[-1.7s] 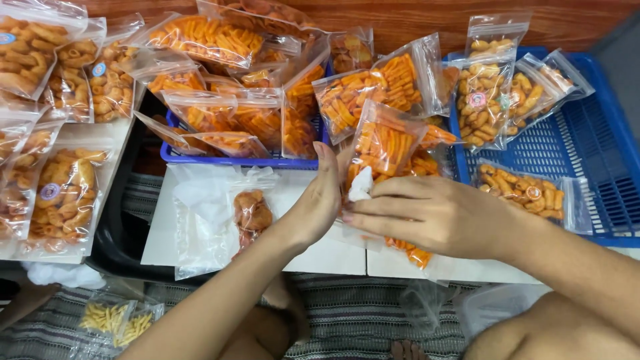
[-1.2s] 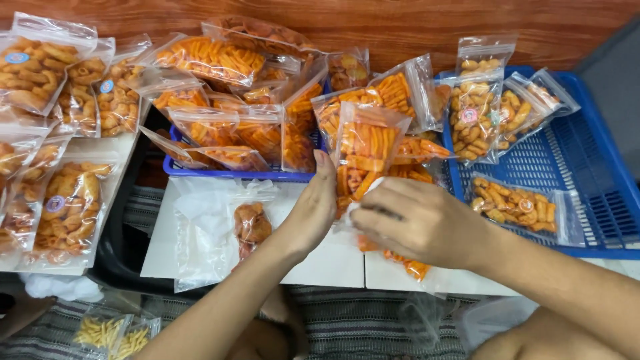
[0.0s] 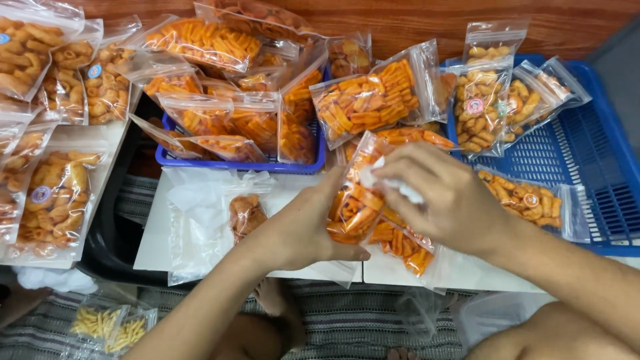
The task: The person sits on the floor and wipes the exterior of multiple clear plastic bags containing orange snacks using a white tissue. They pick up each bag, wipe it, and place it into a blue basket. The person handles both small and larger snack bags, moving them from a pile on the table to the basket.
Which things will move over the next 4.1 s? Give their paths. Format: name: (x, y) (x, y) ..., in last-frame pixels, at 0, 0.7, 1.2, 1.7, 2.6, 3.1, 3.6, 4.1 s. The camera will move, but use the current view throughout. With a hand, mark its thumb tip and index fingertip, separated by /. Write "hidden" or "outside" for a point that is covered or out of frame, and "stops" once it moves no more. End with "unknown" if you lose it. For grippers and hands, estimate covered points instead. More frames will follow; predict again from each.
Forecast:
crumpled white tissue: (385, 182) (401, 173) (393, 200) (387, 168) (405, 153) (399, 164) (343, 212) (366, 136)
small clear bag of orange snack sticks: (356, 195) (363, 195) (356, 180) (365, 192) (372, 182) (347, 170) (349, 174) (344, 194)
left hand: (372, 258)/(359, 152) (370, 265)/(354, 162) (368, 246)/(358, 156) (380, 247)/(370, 171) (359, 181)/(376, 146) (367, 209)/(372, 173) (297, 143)/(364, 155) (317, 168)/(362, 159)
right hand: (376, 189)/(376, 179) (390, 186)/(389, 177) (385, 196)/(388, 197) (377, 175)/(373, 165) (400, 166)/(398, 155) (398, 187)/(385, 177) (340, 267)/(318, 246) (370, 185)/(364, 128)

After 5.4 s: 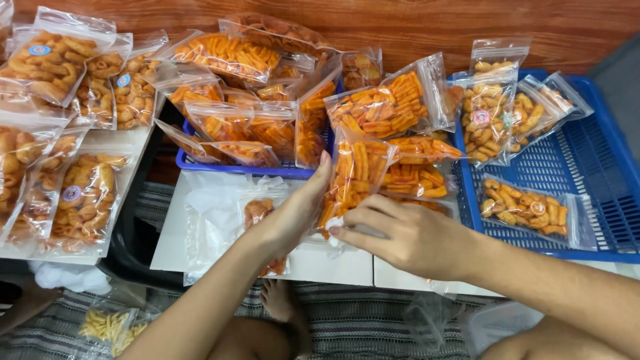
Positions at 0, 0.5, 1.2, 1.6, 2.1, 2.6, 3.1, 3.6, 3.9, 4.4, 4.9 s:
crumpled white tissue: (336, 226) (337, 232) (353, 199) (364, 177) (362, 178) (337, 231) (337, 244) (337, 220) (335, 211) (320, 266) (321, 231)
small clear bag of orange snack sticks: (353, 184) (358, 180) (352, 178) (354, 200) (348, 202) (359, 192) (357, 193) (338, 199) (330, 223) (312, 261) (317, 244)
left hand: (342, 132)/(367, 157) (333, 156)/(380, 161) (335, 165)/(355, 153) (341, 194)/(360, 164) (341, 211)/(358, 175) (338, 174)/(360, 166) (335, 183)/(345, 168) (316, 183)/(328, 170) (317, 189)/(339, 183) (318, 224)/(320, 230) (317, 250)/(332, 208)
right hand: (358, 237)/(343, 233) (366, 236)/(342, 229) (374, 209)/(351, 193) (377, 184)/(356, 168) (375, 185)/(357, 173) (354, 231)/(336, 217) (356, 246)/(336, 245) (357, 219)/(335, 218) (354, 226)/(332, 215) (338, 260)/(325, 260) (334, 237)/(327, 235)

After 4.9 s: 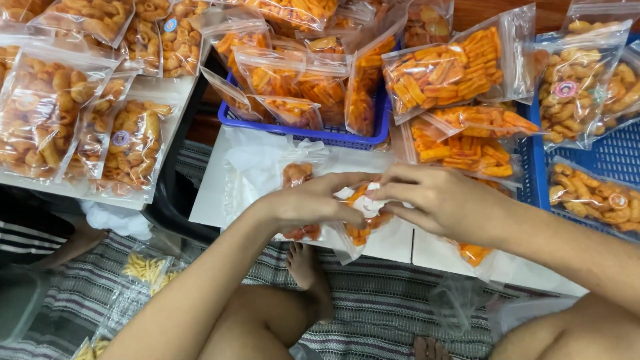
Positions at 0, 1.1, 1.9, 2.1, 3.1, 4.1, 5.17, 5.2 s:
crumpled white tissue: (369, 202) (364, 215) (358, 231) (351, 227) (389, 204) (438, 209) (440, 226) (443, 222)
small clear bag of orange snack sticks: (362, 215) (363, 195) (358, 198) (353, 213) (355, 199) (357, 187) stops
small clear bag of orange snack sticks: (470, 250) (470, 250) (470, 250) (470, 250) (470, 250) (451, 239) stops
left hand: (365, 222)/(379, 179) (350, 189)/(340, 167) (344, 192)/(340, 147) (340, 198)/(342, 152) (355, 248)/(363, 169) (405, 238)/(391, 206) (432, 268)/(415, 200) (434, 269)/(417, 192)
right hand: (383, 210)/(376, 207) (380, 213)/(368, 207) (368, 234)/(359, 225) (364, 231)/(356, 223) (405, 206)/(398, 205) (453, 211)/(442, 206) (457, 228)/(442, 224) (461, 226)/(445, 218)

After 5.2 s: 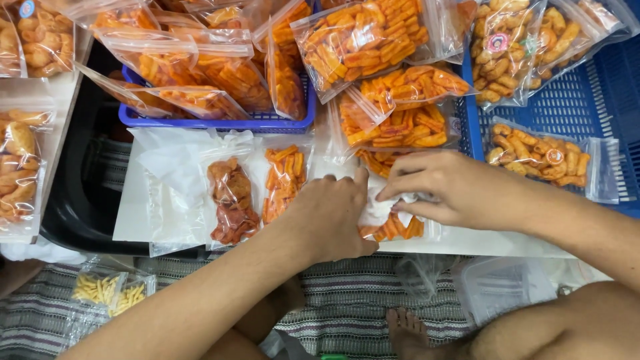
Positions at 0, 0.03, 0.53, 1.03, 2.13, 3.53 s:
crumpled white tissue: (380, 207) (382, 202) (367, 184) (362, 167) (358, 198) (388, 177)
small clear bag of orange snack sticks: (385, 224) (386, 225) (366, 220) (359, 168) (380, 158) (359, 175)
left hand: (379, 251)/(358, 180) (380, 251)/(360, 171) (376, 249)/(355, 180) (361, 229)/(373, 167) (368, 220)/(362, 151) (343, 150)/(389, 158)
right hand: (397, 207)/(383, 204) (400, 204)/(384, 197) (399, 194)/(378, 182) (395, 186)/(371, 165) (414, 232)/(370, 198) (395, 207)/(393, 175)

